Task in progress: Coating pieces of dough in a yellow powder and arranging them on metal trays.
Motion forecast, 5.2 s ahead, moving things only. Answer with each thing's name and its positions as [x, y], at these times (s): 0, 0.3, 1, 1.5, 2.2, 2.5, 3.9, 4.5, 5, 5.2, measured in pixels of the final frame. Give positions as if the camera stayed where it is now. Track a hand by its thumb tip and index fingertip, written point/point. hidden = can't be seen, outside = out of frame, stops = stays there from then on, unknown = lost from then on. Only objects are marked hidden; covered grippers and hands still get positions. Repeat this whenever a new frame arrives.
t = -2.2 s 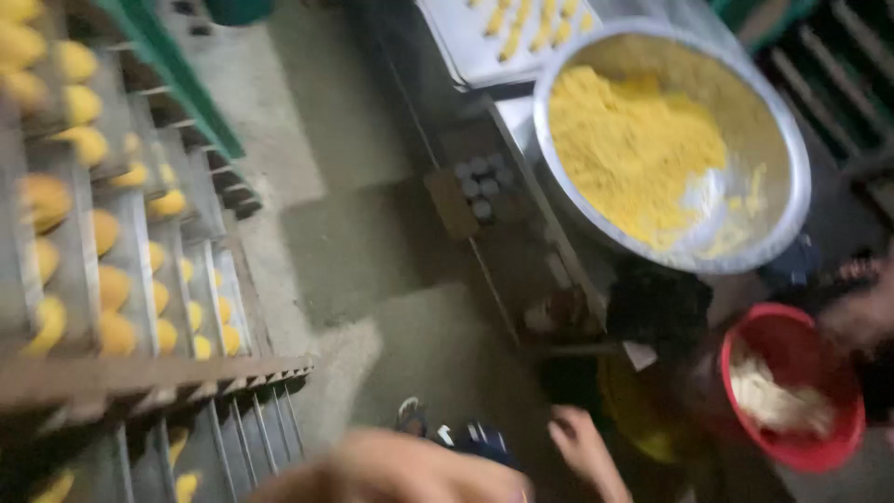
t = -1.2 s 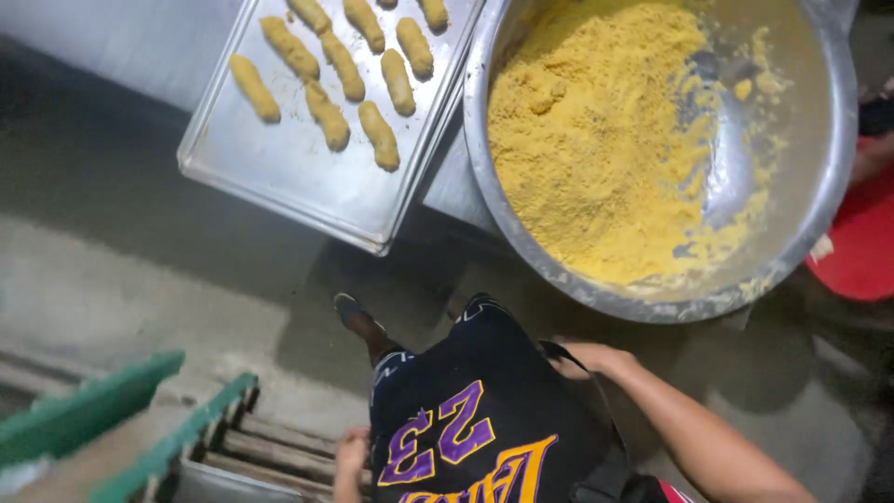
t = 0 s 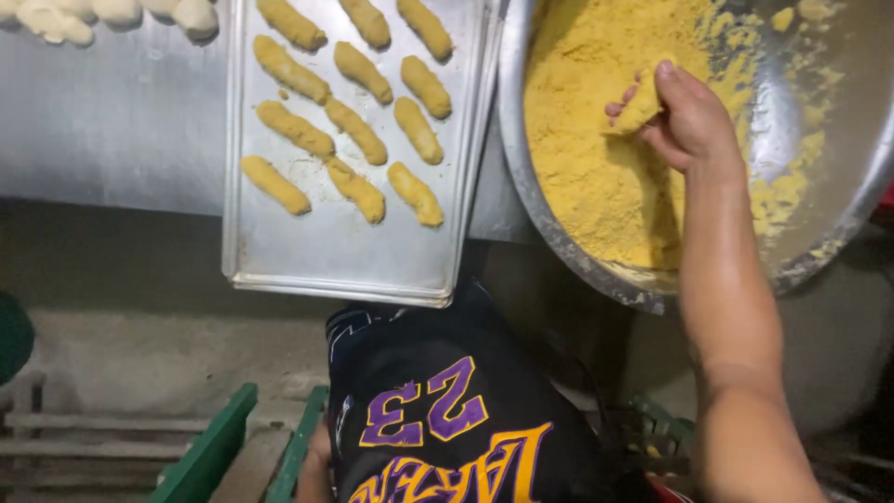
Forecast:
yellow coated dough roll: [636, 106] [666, 137] [264, 244] [289, 246] stops
left hand: [341, 392]/[341, 394] [232, 321]/[235, 318] [168, 364]/[172, 365] [217, 255]/[222, 216] [251, 208]/[265, 192] [250, 205]/[250, 172] [454, 272]/[455, 243] [449, 270]/[453, 245] [538, 233]/[510, 191] [559, 206]/[534, 171]
right hand: [675, 64]/[647, 70] [645, 131]/[631, 133] [217, 265]/[214, 234] [283, 251]/[292, 225] [307, 212]/[323, 179] [485, 252]/[506, 231] [594, 112]/[600, 88] [693, 147]/[705, 141] [666, 210]/[680, 210] [685, 206]/[695, 216]

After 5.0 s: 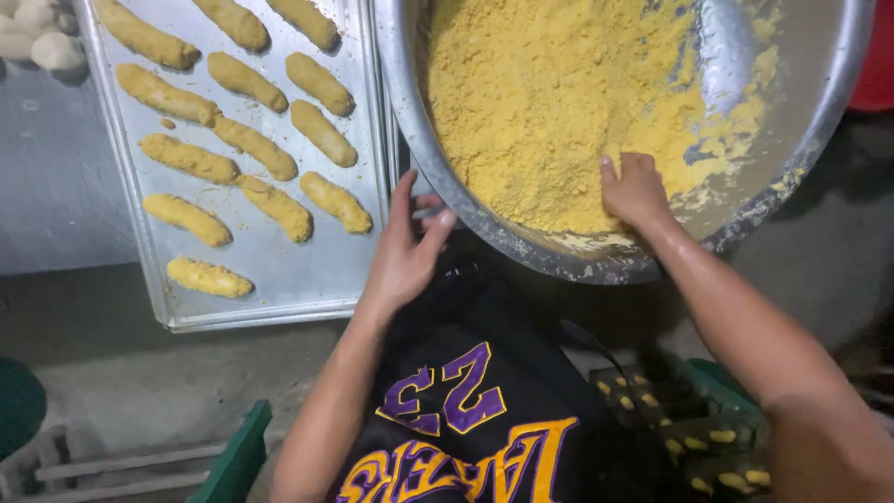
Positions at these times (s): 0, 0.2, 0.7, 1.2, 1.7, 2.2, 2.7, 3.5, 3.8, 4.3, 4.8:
yellow coated dough roll: hidden hidden hidden hidden hidden hidden hidden [537, 51] [532, 50] [316, 227] [277, 262]
yellow coated dough roll: hidden hidden hidden hidden hidden [464, 27] outside [571, 92] [572, 96] [511, 150] [301, 266]
left hand: [447, 218]/[415, 175] [466, 183]/[437, 148] [468, 183]/[436, 146] [471, 180]/[438, 142] [475, 179]/[437, 137] [460, 189]/[436, 166] [464, 192]/[450, 173] [544, 64]/[507, 37] [537, 65]/[518, 38] [298, 257]/[277, 220] [220, 290]/[212, 256]
right hand: [606, 156]/[626, 152] [627, 147]/[643, 156] [605, 153]/[616, 166] [597, 137]/[570, 144] [638, 87]/[629, 82] [496, 33]/[464, 2] [546, 2]/outside [537, 92]/[548, 55] [580, 89]/[578, 59] [504, 170]/[512, 132] [291, 288]/[282, 261]

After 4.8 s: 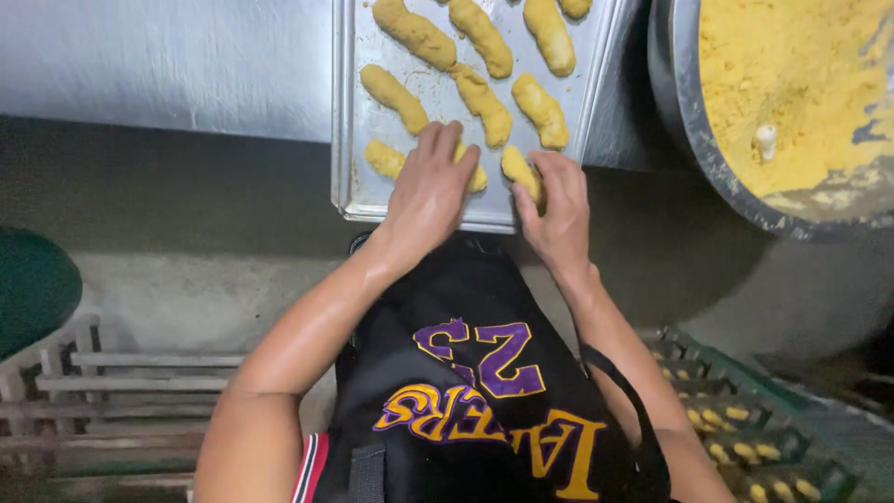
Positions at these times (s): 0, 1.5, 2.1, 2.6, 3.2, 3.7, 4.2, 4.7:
metal baking tray of coated dough: [482, 63] [482, 63] [482, 63] [482, 63] [475, 28] [464, 30] [470, 47] [465, 48]
yellow coated dough roll: [469, 168] [450, 152] stops
left hand: [458, 178]/[469, 140] [433, 153]/[410, 89] [405, 188]/[367, 130] [339, 197]/[319, 163] [331, 209]/[326, 193] [368, 210]/[364, 202] [305, 205]/[295, 183] [304, 206]/[294, 188]
right hand: [516, 191]/[529, 159] [446, 154]/[467, 96] [562, 53]/outside [890, 108]/outside [548, 216]/[565, 191] [541, 214]/[556, 196] [543, 224]/[555, 213] [546, 222]/[559, 213]

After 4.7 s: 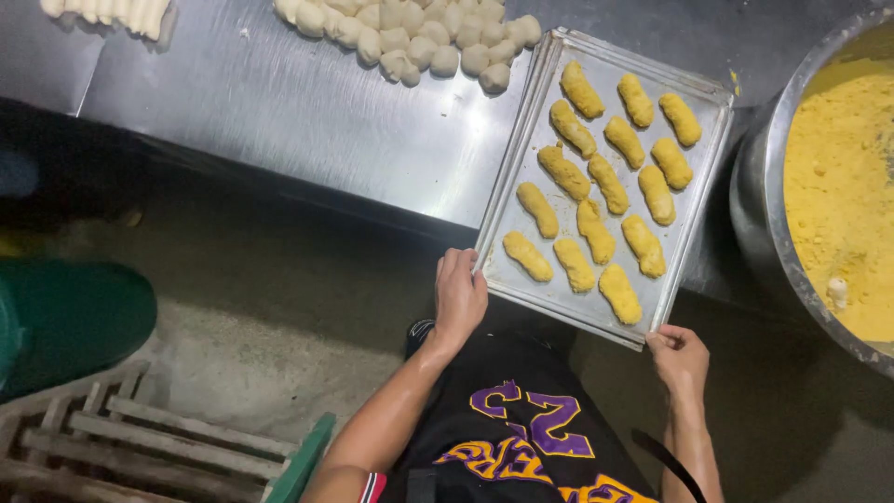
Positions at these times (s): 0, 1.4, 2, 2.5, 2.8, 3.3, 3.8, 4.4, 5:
metal baking tray of coated dough: [605, 189] [371, 234] [550, 256] [551, 123] outside outside outside outside hidden
right hand: [648, 334]/[659, 330] [499, 327]/[494, 282] [579, 432]/[595, 393] [587, 315]/[606, 286] [681, 166]/[693, 146] [729, 49]/[738, 37] [769, 66]/[794, 42] [867, 246]/outside [890, 240]/[893, 238]

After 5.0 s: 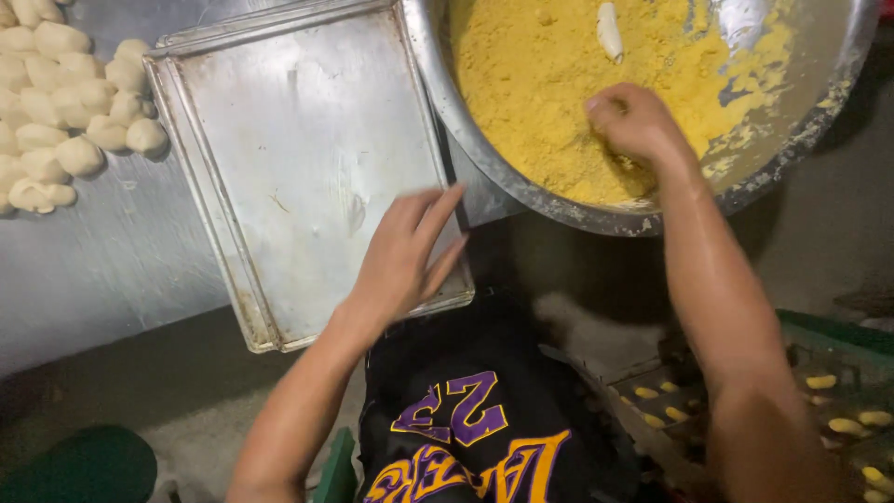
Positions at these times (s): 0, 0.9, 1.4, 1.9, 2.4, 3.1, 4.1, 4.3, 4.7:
yellow coated dough roll: hidden hidden [546, 36] [532, 34] [221, 65] [216, 94] [250, 103] stops
yellow coated dough roll: hidden hidden [583, 66] [433, 80] [275, 94] [294, 79] stops
yellow coated dough roll: hidden [588, 166] [619, 109] [615, 58] [308, 64] [339, 58] [354, 56] stops
left hand: [463, 243]/[460, 180] [549, 112]/[554, 90] [571, 40]/[533, 9] [542, 59]/[508, 3] [233, 58]/[200, 40] [192, 112]/[165, 64] [411, 97]/[419, 51] [518, 79]/[511, 60] [520, 84]/[489, 64]
right hand: [572, 112]/[594, 92] [580, 184]/[582, 147] [606, 80]/[607, 50] [591, 71]/[603, 43] [295, 68]/[288, 30] [327, 76]/[314, 38] [547, 114]/[569, 110] [556, 143]/[592, 146] [595, 145]/[628, 125]

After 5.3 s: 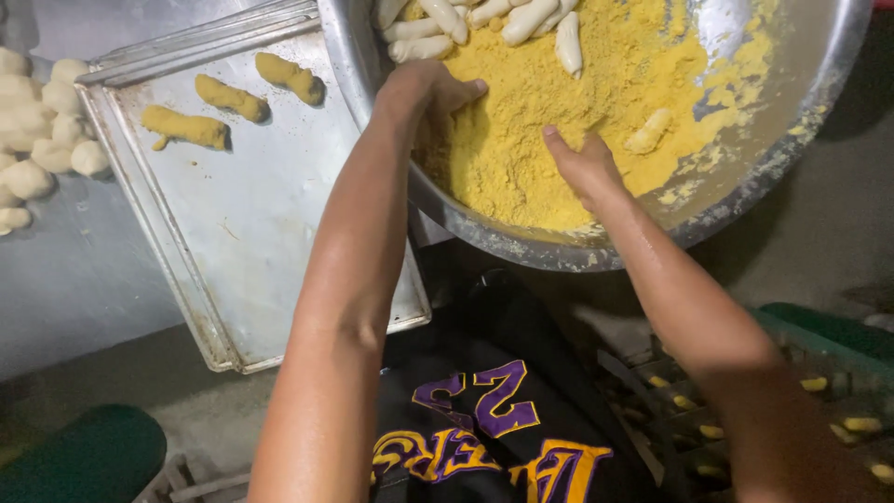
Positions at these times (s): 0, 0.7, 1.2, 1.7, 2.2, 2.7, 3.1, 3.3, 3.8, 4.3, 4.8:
bunch of powdery dough pieces: hidden hidden [505, 122] [517, 143] [521, 148] [561, 126] [511, 150] [505, 155] [502, 161] [519, 148] [503, 148]
left hand: [483, 85]/[441, 97] [491, 59]/[456, 83] [483, 71]/[446, 93] [496, 107]/[471, 118] [505, 125]/[493, 122] [563, 125]/[520, 102] [495, 101]/[465, 102] [484, 87]/[451, 121] [494, 99]/[480, 123] [511, 110]/[477, 131] [473, 141]/[468, 107]
right hand: [549, 127]/[582, 143] [569, 77]/[571, 94] [545, 80]/[554, 88] [542, 117]/[553, 127] [551, 133]/[555, 141] [593, 128]/[591, 113] [586, 169]/[584, 142] [581, 141]/[592, 138] [559, 141]/[563, 157] [565, 189]/[580, 171] [526, 153]/[522, 102]

